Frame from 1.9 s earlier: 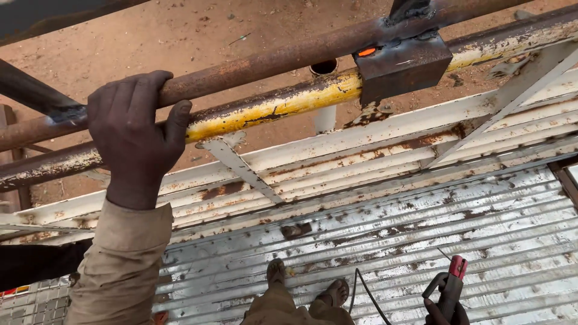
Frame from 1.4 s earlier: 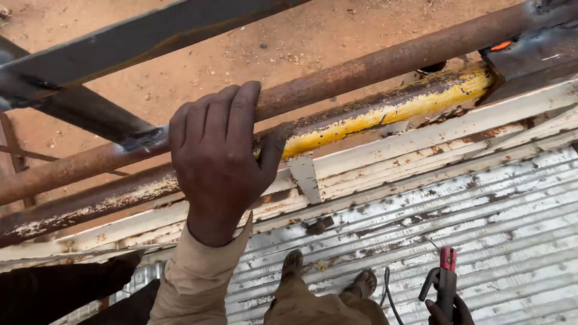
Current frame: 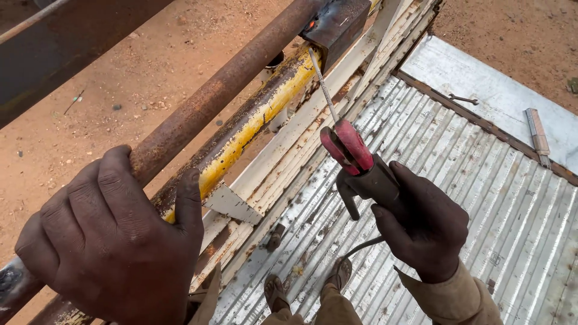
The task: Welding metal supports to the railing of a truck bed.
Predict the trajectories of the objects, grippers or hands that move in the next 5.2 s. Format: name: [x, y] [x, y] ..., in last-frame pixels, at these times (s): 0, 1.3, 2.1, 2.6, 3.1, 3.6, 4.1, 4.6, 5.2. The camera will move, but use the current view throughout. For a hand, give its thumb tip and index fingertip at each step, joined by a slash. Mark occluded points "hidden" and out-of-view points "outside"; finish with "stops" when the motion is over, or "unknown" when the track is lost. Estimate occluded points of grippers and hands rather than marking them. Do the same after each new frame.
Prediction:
red and black welding electrode holder with rod: [370, 176] [354, 146] [360, 146] [397, 186] [485, 151] [458, 59] [426, 45] [414, 53] [418, 52]
left hand: [182, 188]/[113, 176] [175, 192]/[120, 176] [188, 183]/[119, 170] [192, 184]/[117, 163] [181, 179]/[124, 174] [36, 204]/[70, 209] [69, 166]/[103, 190] [70, 185]/[98, 198] [58, 199]/[53, 208]
right hand: [380, 208]/[401, 163] [378, 169]/[381, 136] [382, 170]/[386, 135] [406, 206]/[421, 179] [485, 172]/[481, 151] [491, 95]/[446, 56] [465, 75]/[410, 39] [453, 87]/[404, 46] [452, 88]/[405, 41]

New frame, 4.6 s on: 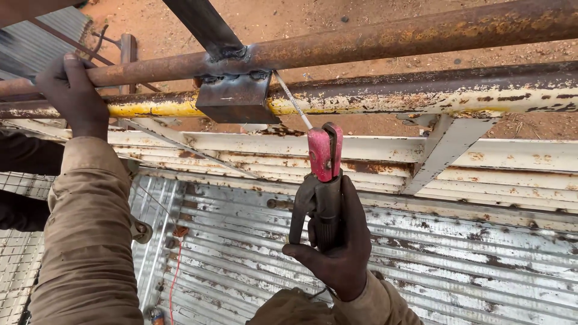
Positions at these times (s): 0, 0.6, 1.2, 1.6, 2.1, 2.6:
left hand: [69, 60]/[88, 74] [68, 62]/[74, 63] [66, 60]/[78, 69] [67, 59]/[89, 76] [65, 62]/[75, 68] [70, 60]/[83, 72]
right hand: [288, 253]/[342, 181] [285, 252]/[335, 176] [287, 255]/[344, 183] [280, 251]/[339, 181] [280, 249]/[330, 181] [279, 256]/[337, 186]

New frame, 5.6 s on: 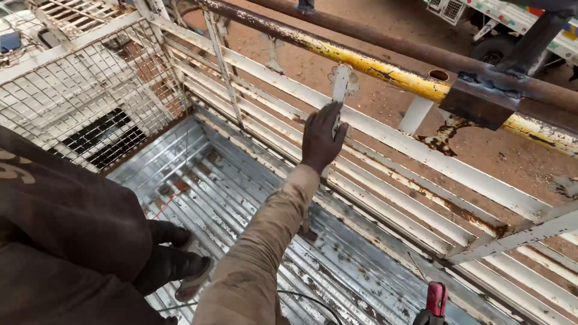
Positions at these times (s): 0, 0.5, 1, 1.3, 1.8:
red and black welding electrode holder with rod: hidden [315, 305] outside outside outside

